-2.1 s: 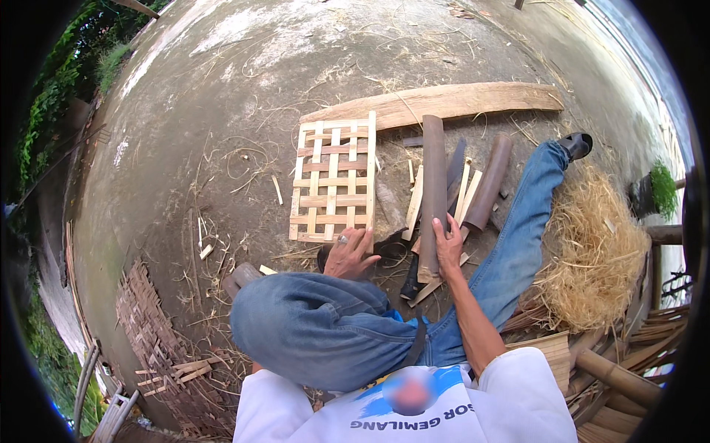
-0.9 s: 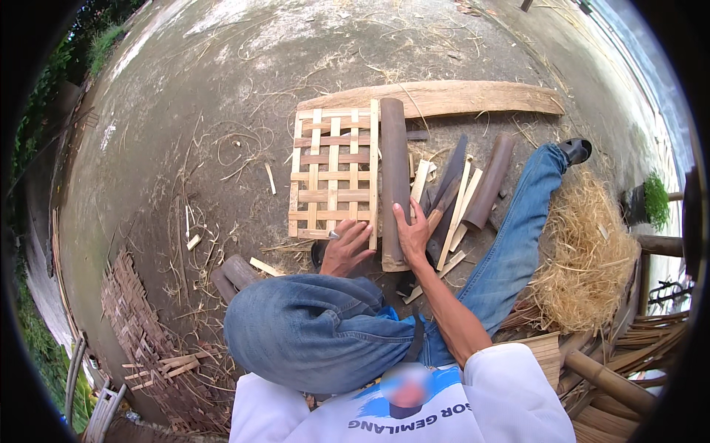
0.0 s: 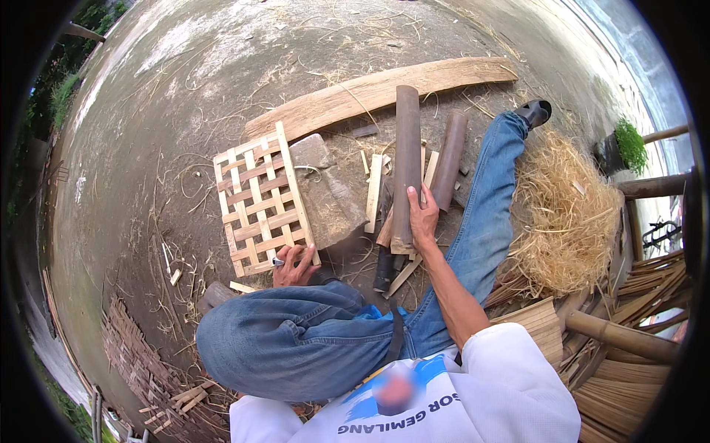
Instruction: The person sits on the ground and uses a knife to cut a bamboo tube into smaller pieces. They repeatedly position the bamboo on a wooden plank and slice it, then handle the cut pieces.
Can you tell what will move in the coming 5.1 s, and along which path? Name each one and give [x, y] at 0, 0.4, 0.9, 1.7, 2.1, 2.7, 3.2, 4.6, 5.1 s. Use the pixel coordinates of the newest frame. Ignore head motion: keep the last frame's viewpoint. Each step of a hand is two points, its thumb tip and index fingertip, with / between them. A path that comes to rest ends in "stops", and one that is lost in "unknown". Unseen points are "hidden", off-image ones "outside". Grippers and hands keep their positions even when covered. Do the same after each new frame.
woven bamboo lattice panel: [263, 204] [244, 229] [206, 239] [219, 248] stops
long split bamboo half: [407, 168] [421, 173] [431, 172] [521, 216] [532, 180] stops
brown bamboo tube: [449, 161] [449, 161] [449, 161] [449, 161] [449, 161] [466, 163] [389, 128] [428, 184] [441, 197]
knife with wooden handle: [388, 224] [388, 224] [388, 224] [388, 224] [388, 224] [388, 224] [388, 224] [454, 198] hidden
left hand: [317, 270]/[313, 248] [297, 272]/[289, 252] [270, 268]/[260, 250] [217, 192]/[216, 182] [292, 138]/[286, 130] [401, 201]/[392, 197] [371, 156]/[364, 159] [400, 207]/[400, 207] [397, 174]/[395, 180]
right hand: [410, 189]/[420, 184] [425, 192]/[431, 187] [428, 193]/[435, 188] [518, 229]/[524, 227] [426, 190]/[445, 169] [464, 181]/[444, 177] [391, 191]/[386, 184] [439, 205]/[449, 206] [434, 197]/[441, 198]

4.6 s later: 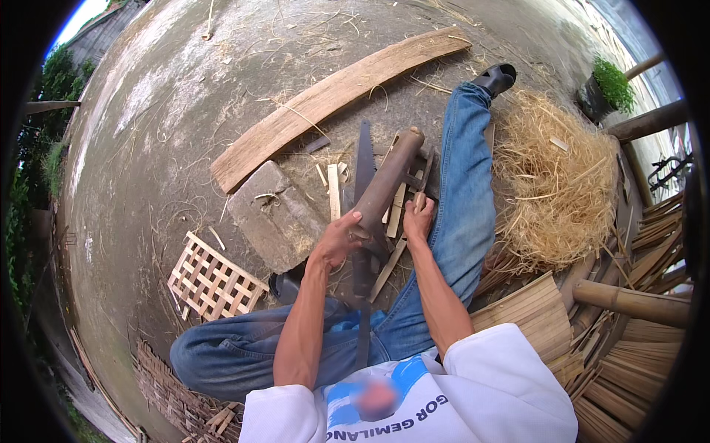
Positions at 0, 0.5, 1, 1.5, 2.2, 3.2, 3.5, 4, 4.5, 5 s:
brown bamboo tube: [385, 183] [403, 192] [401, 188] [395, 185] [394, 184] [334, 189] [242, 200] [177, 219] [193, 228] [199, 231]
long wooden plank: [333, 92] [333, 92] [339, 101] [329, 104] [328, 101] [352, 110] [352, 110] [333, 120] [327, 139] [334, 133]
left hand: [358, 213]/[364, 211] [346, 182]/[351, 186] [226, 178]/[228, 190] [220, 161]/[230, 179] [239, 194]/[229, 148] [284, 276]/[267, 214] [220, 251]/[197, 244] [145, 265]/[147, 266] [163, 262]/[161, 263] [151, 258]/[149, 257]
right hand: [409, 199]/[422, 196] [394, 194]/[409, 191] [392, 202]/[404, 202] [394, 197]/[405, 199] [392, 199]/[403, 201] [326, 196]/[312, 200] [240, 209]/[226, 220] [319, 151]/[322, 161] [328, 158]/[330, 167] [353, 210]/[355, 211]

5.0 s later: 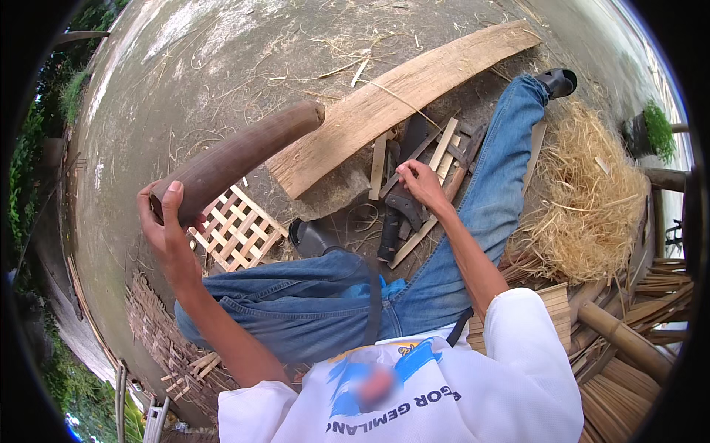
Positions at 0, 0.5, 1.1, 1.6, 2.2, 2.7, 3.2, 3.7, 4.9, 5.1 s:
brown bamboo tube: [236, 158] [248, 145] [246, 159] [248, 161] [253, 168] [256, 175] [266, 178] [271, 183] [260, 163] [258, 174]
large knife with black handle: [395, 213] [395, 212] [375, 168] [305, 153] [325, 149] [331, 150] [327, 145] [337, 146] [363, 141] [358, 145]
left hand: [171, 183]/[168, 182] [184, 142]/[170, 148] [170, 154]/[162, 161] [191, 153]/[178, 151] [204, 173]/[185, 157] [210, 192]/[192, 165] [229, 205]/[212, 169] [235, 209]/[224, 182] [181, 176]/[163, 158] [173, 175]/[161, 172]
right hand: [396, 169]/[396, 171] [373, 238]/[377, 221] [372, 236]/[385, 212] [343, 198]/[356, 178] [352, 179]/[364, 171] [354, 181]/[366, 172] [351, 185]/[363, 174] [358, 187]/[368, 174] [369, 182]/[380, 180] [360, 181]/[372, 183]

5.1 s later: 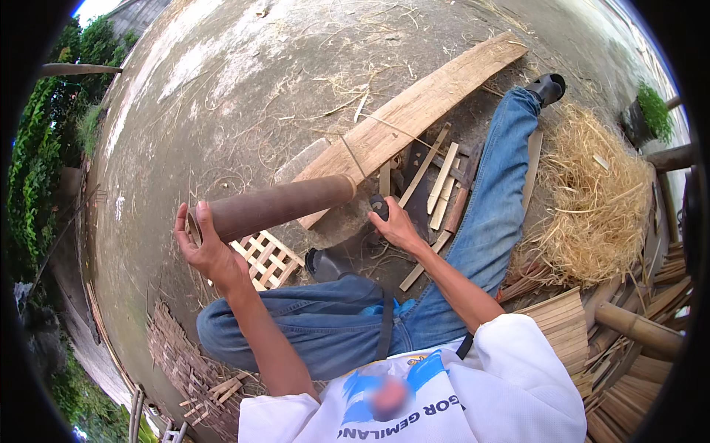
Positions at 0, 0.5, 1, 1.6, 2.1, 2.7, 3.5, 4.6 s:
brown bamboo tube: [273, 206] [281, 192] [284, 198] [290, 202] [299, 201] [311, 207] [279, 192] [269, 207]
large knife with black handle: [364, 176] [363, 171] [333, 176] [337, 171] [363, 168] [364, 171] [365, 174] [331, 182]
left hand: [199, 207]/[188, 204] [223, 203]/[202, 195] [243, 208]/[219, 191] [263, 217]/[237, 190] [280, 228]/[255, 195] [296, 245]/[277, 211] [222, 200]/[193, 189] [231, 217]/[210, 201]
right hand: [368, 210]/[381, 211] [363, 203]/[377, 202] [351, 206]/[367, 204] [357, 202]/[371, 200] [371, 199]/[385, 199] [376, 200]/[386, 198] [377, 205]/[388, 206] [348, 216]/[363, 214]

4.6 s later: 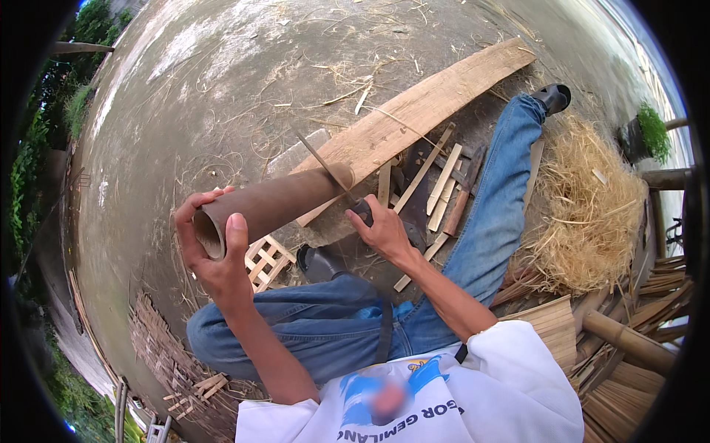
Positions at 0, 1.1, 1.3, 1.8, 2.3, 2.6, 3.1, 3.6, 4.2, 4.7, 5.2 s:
brown bamboo tube: [274, 204] [287, 224] [288, 218] [294, 219] [301, 217] [271, 193] [266, 195] [267, 196] [275, 203] [288, 207] [296, 209]
large knife with black handle: [333, 175] [345, 184] [356, 171] [358, 169] [364, 172] [365, 171] [309, 181] [337, 169] [340, 171] [351, 169] [353, 170]
left hand: [230, 213]/[206, 194] [271, 262]/[246, 225] [276, 258]/[253, 219] [283, 261]/[265, 223] [283, 256]/[260, 211] [218, 192]/[183, 187] [238, 196]/[212, 178] [249, 200]/[214, 180] [273, 219]/[229, 180] [293, 235]/[243, 182] [303, 245]/[254, 189]
right hand: [350, 213]/[364, 211] [362, 220]/[373, 216] [371, 207]/[383, 207] [370, 202]/[385, 202] [376, 204]/[389, 207] [371, 202]/[381, 214] [336, 214]/[354, 215] [344, 197]/[356, 202] [350, 196]/[365, 208] [355, 195]/[368, 202] [359, 196]/[371, 200]

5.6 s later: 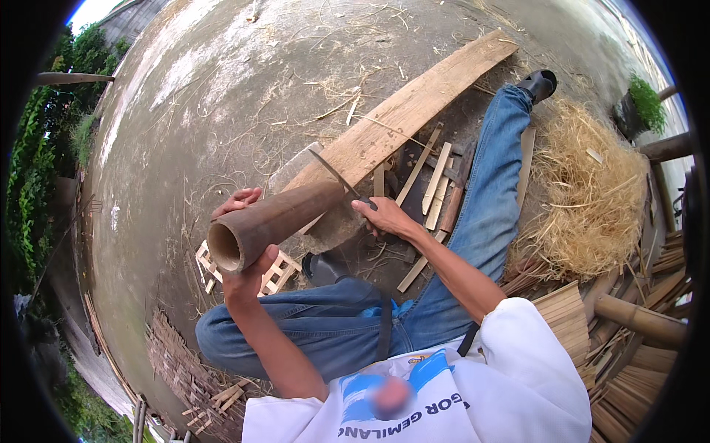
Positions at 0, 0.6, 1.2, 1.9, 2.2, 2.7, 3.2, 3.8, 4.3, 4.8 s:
brown bamboo tube: [277, 219] [276, 219] [283, 209] [287, 208] [287, 207] [278, 212] [277, 216] [278, 219] [235, 208] [369, 185]
large knife with black handle: [343, 182] [334, 148] [338, 173] [341, 159] [352, 181] [351, 182] [345, 176] [355, 184] [422, 177] [410, 187]
left hand: [277, 246]/[231, 201] [255, 223]/[208, 213] [280, 215]/[224, 203] [278, 206]/[227, 193] [276, 206]/[225, 194] [260, 226]/[213, 206] [251, 242]/[208, 210] [250, 237]/[206, 208] [175, 253]/[182, 245] [297, 220]/[312, 217]
right hand: [355, 205]/[368, 219] [349, 203]/[360, 195] [355, 207]/[367, 204] [352, 200]/[363, 200] [361, 210]/[374, 213] [360, 209]/[374, 212] [361, 207]/[379, 210] [367, 210]/[383, 212] [410, 205]/[428, 206] [403, 196]/[408, 202]

